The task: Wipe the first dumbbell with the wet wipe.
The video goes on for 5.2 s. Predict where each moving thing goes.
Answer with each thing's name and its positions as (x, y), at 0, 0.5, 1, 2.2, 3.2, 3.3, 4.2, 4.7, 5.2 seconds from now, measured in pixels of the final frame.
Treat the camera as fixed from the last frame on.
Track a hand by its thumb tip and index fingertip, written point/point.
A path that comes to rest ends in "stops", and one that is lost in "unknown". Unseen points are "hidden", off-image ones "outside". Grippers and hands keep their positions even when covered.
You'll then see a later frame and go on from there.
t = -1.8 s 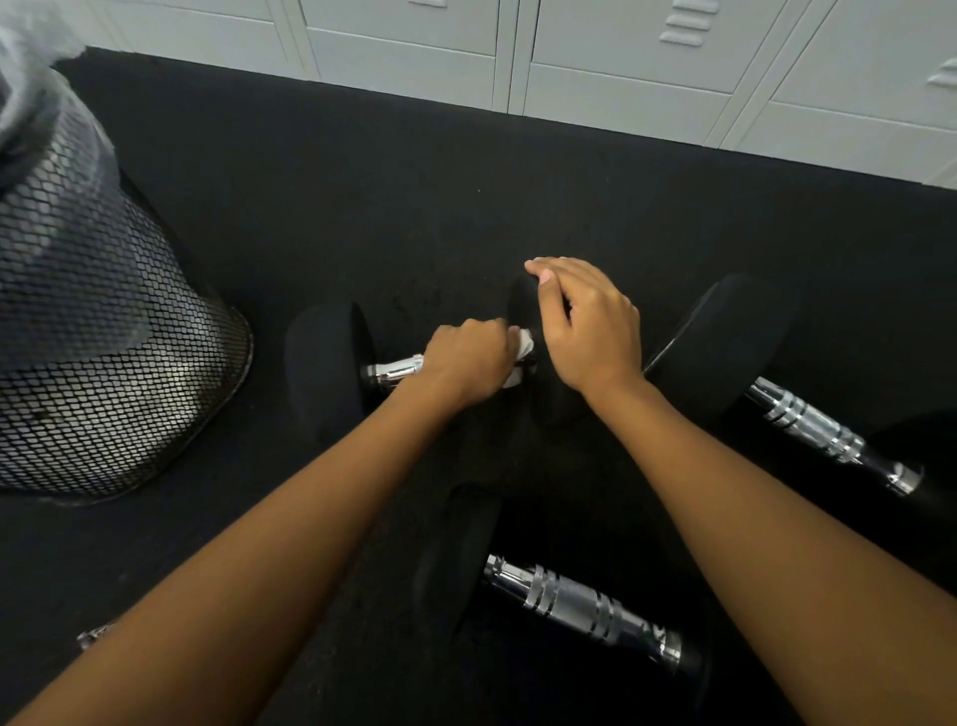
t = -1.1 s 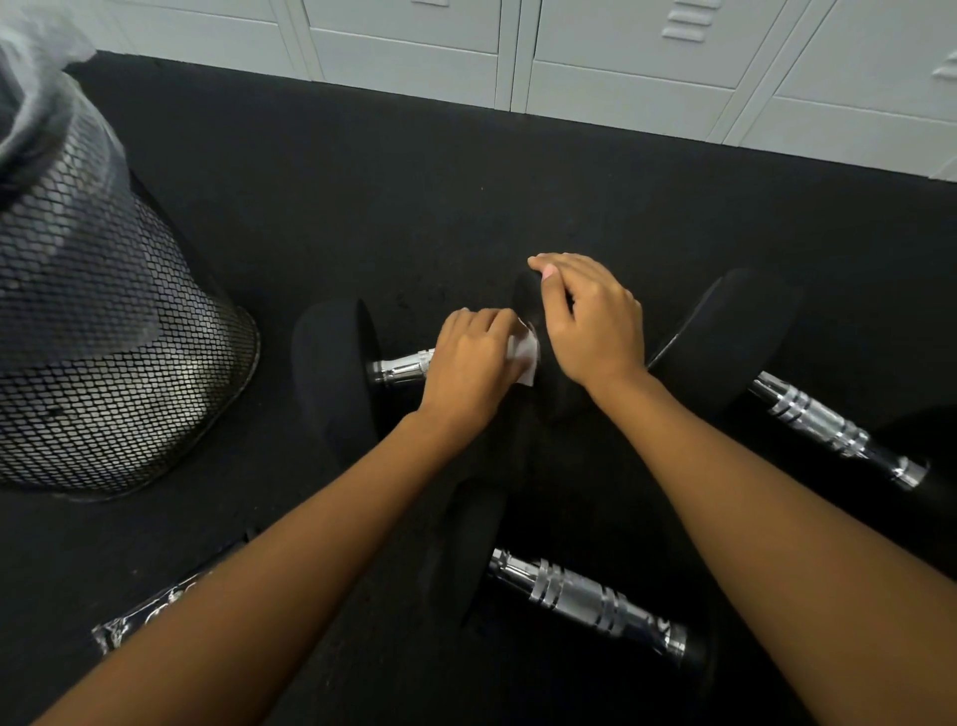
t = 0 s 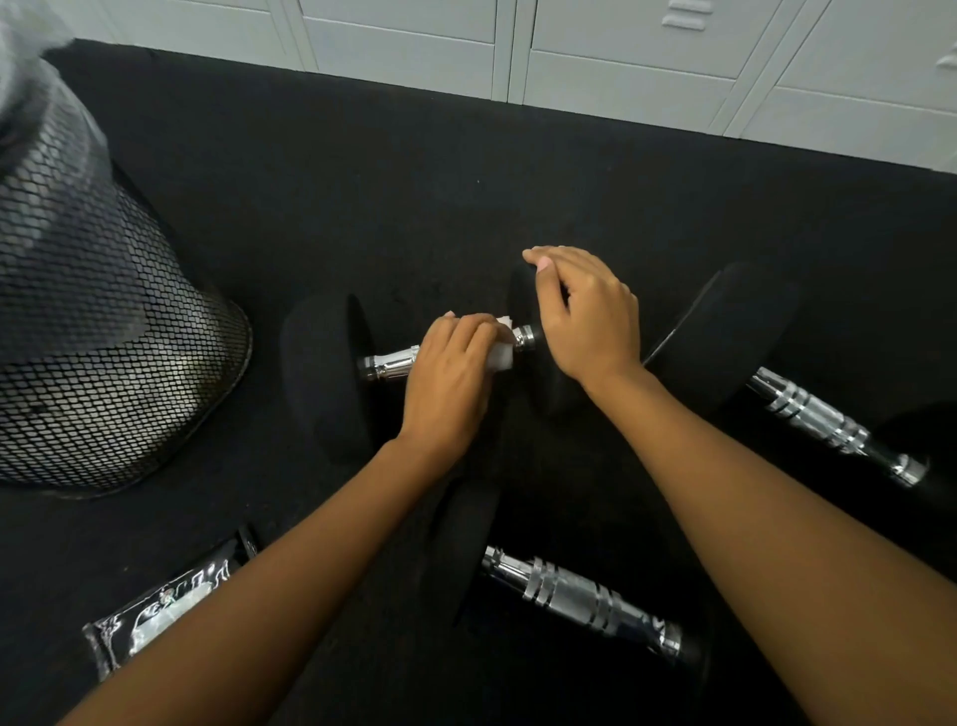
white wet wipe: (499, 349) (505, 359) (498, 357) (522, 338) (518, 349) (511, 347) (526, 354) (518, 355) (519, 346)
left hand: (483, 365)/(499, 336) (493, 350)/(506, 322) (483, 339)/(492, 323) (507, 324)/(500, 334) (510, 359)/(509, 337) (499, 353)/(499, 344) (522, 338)/(520, 336) (512, 331)/(514, 320) (507, 371)/(508, 335)

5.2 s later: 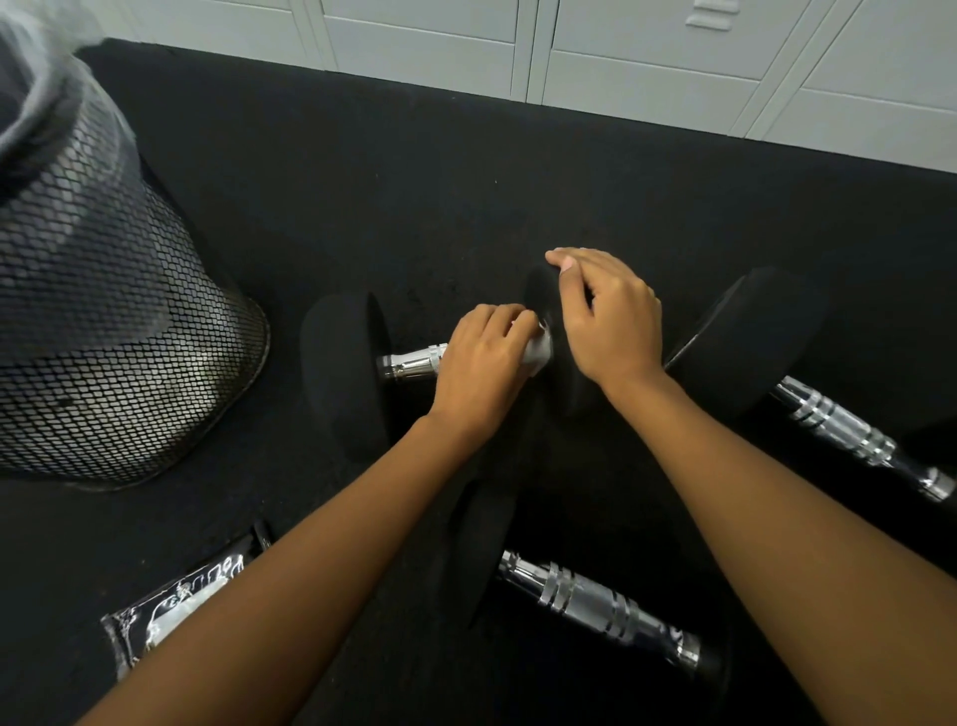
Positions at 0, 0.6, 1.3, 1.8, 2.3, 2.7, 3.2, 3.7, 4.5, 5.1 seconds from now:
white wet wipe: (537, 349) (525, 356) (513, 356) (515, 345) (540, 345) (520, 354) (528, 351) (535, 353) (533, 361) (508, 350)
left hand: (523, 374)/(526, 337) (524, 330)/(527, 324) (510, 335)/(506, 325) (498, 382)/(506, 352) (529, 369)/(535, 341) (521, 337)/(521, 316) (525, 323)/(524, 315) (534, 328)/(526, 317) (525, 349)/(523, 350) (509, 374)/(516, 325)

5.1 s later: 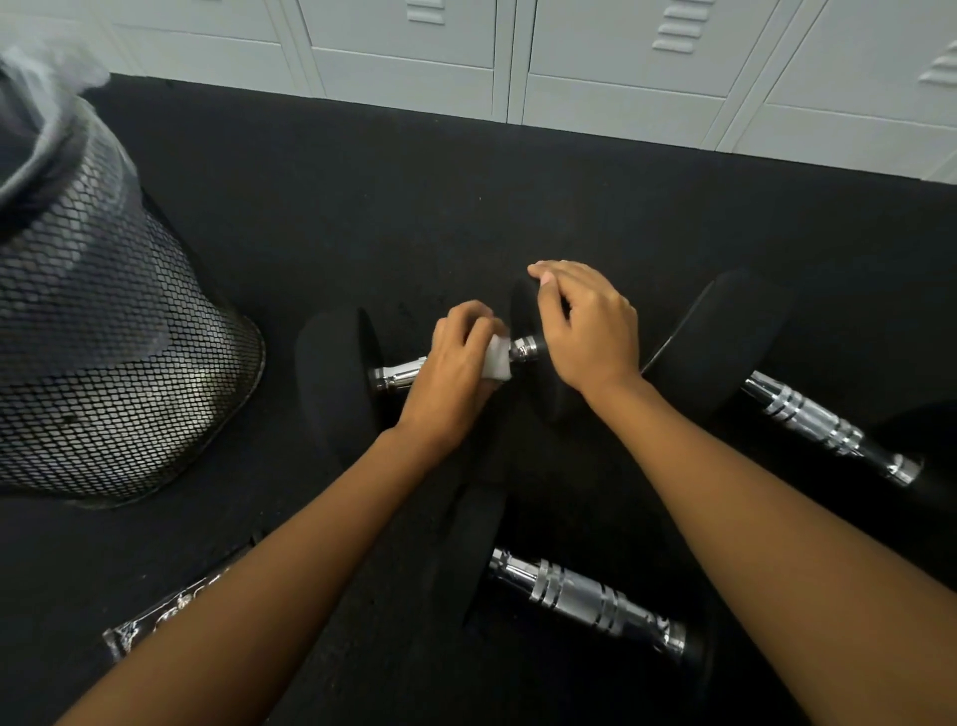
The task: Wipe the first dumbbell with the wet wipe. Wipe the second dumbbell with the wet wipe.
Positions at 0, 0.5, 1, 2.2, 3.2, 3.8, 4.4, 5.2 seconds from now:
white wet wipe: (495, 358) (493, 336) (611, 312) (783, 378) (734, 396) (738, 381) (740, 384) (749, 394)
left hand: (496, 381)/(501, 333) (503, 329)/(488, 309) (634, 313)/(603, 252) (792, 306)/(795, 275) (780, 311)/(778, 287) stops
right hand: (551, 271)/(534, 267) (528, 289)/(526, 267) (616, 295)/(594, 262) (800, 380)/(818, 323) (747, 385)/(746, 370) (752, 367)/(741, 364) (756, 366)/(746, 360) (761, 358)/(749, 379)

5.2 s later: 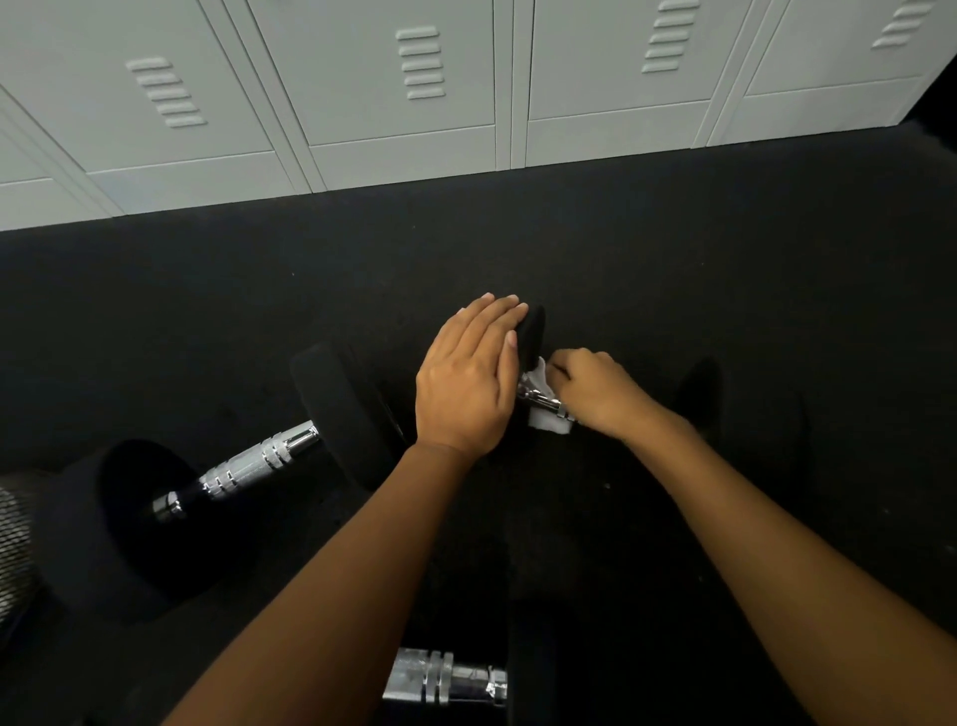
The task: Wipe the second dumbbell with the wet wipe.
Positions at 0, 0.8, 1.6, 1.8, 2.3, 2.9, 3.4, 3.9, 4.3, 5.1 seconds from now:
right hand: (545, 365)/(546, 385) (544, 421)/(536, 391) (538, 384)/(536, 377) (529, 372)/(527, 382) (559, 367)/(556, 393) (550, 386)/(547, 369) (536, 401)/(536, 366) (546, 419)/(538, 386) (560, 428)/(559, 398) (563, 383)/(563, 376)

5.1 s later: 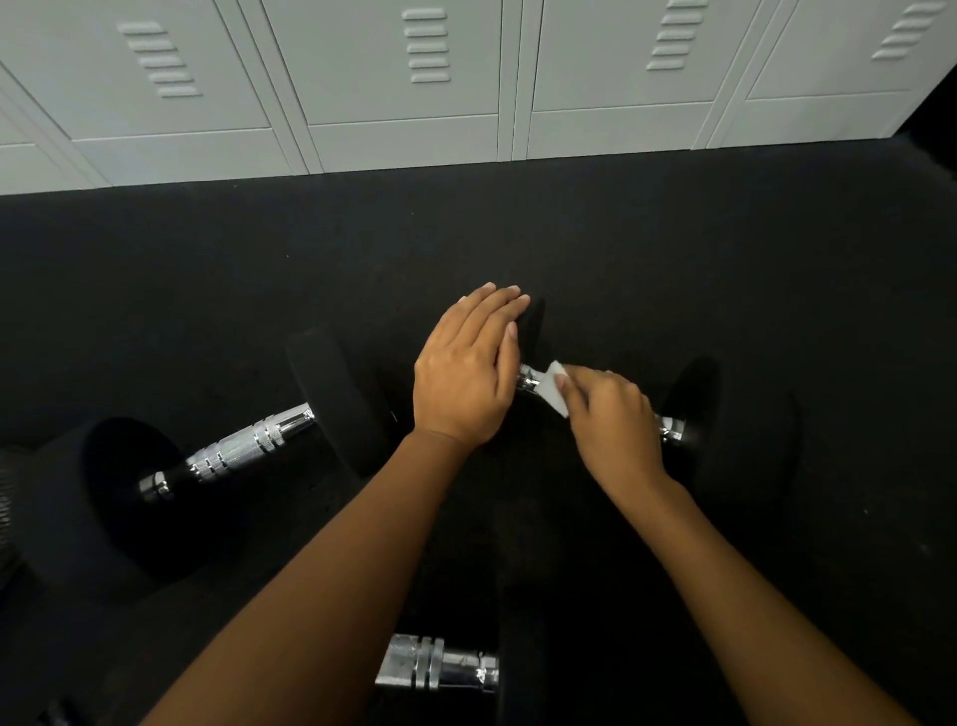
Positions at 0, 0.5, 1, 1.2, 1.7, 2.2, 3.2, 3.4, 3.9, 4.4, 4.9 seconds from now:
white wet wipe: (553, 388) (558, 391) (564, 401) (554, 397) (561, 393) (576, 395) (551, 391) (548, 386) (537, 397) (524, 394) (536, 386)
right hand: (561, 375)/(560, 369) (566, 361)/(573, 380) (567, 361)/(570, 385) (556, 363)/(559, 382) (564, 414)/(565, 393) (574, 431)/(576, 426) (544, 394)/(557, 388) (544, 376)/(546, 365) (541, 355)/(540, 376) (526, 387)/(528, 357) (547, 415)/(542, 382)

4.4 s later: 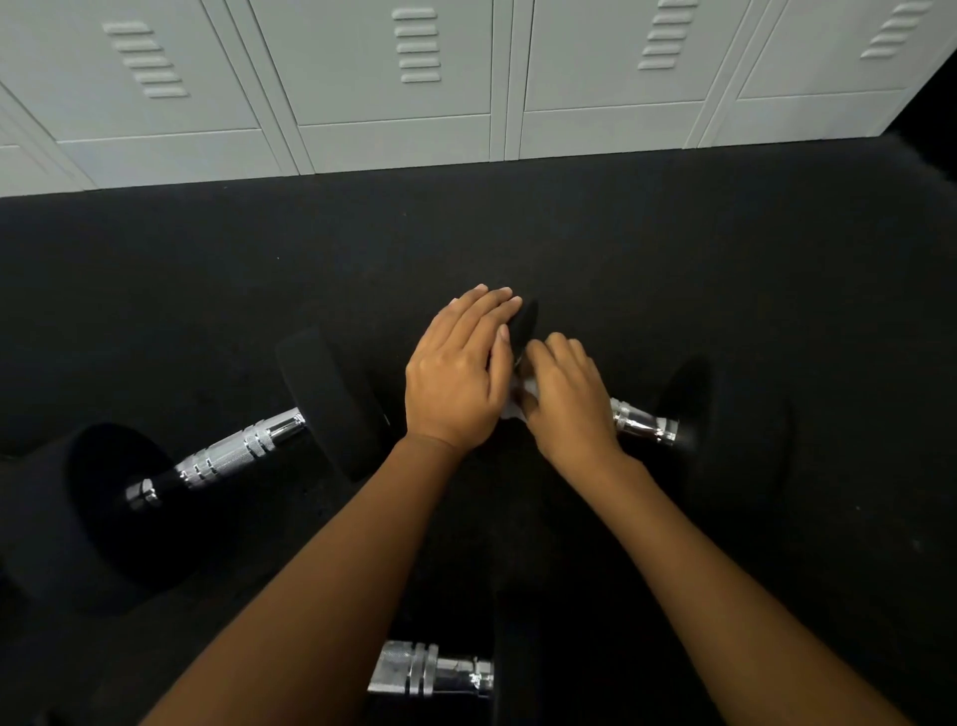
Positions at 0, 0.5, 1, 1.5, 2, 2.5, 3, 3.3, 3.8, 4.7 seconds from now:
white wet wipe: (517, 395) (530, 387) (526, 390) (546, 400) (543, 398) (531, 391) (559, 402) (576, 400) (583, 407) (615, 421)
left hand: (499, 323)/(510, 294) (497, 323)/(509, 295) (499, 322)/(510, 295) (496, 322)/(508, 295) (498, 324)/(509, 296) (500, 321)/(511, 294) (530, 384)/(542, 337) (562, 434)/(573, 373) (577, 403)/(583, 368) (619, 398)/(622, 393)
right hand: (520, 388)/(521, 358) (541, 416)/(535, 383) (529, 379)/(533, 365) (546, 392)/(550, 364) (542, 382)/(544, 366) (541, 415)/(534, 375) (573, 416)/(557, 374) (600, 409)/(581, 353) (718, 358)/(718, 340) (722, 368)/(726, 346)

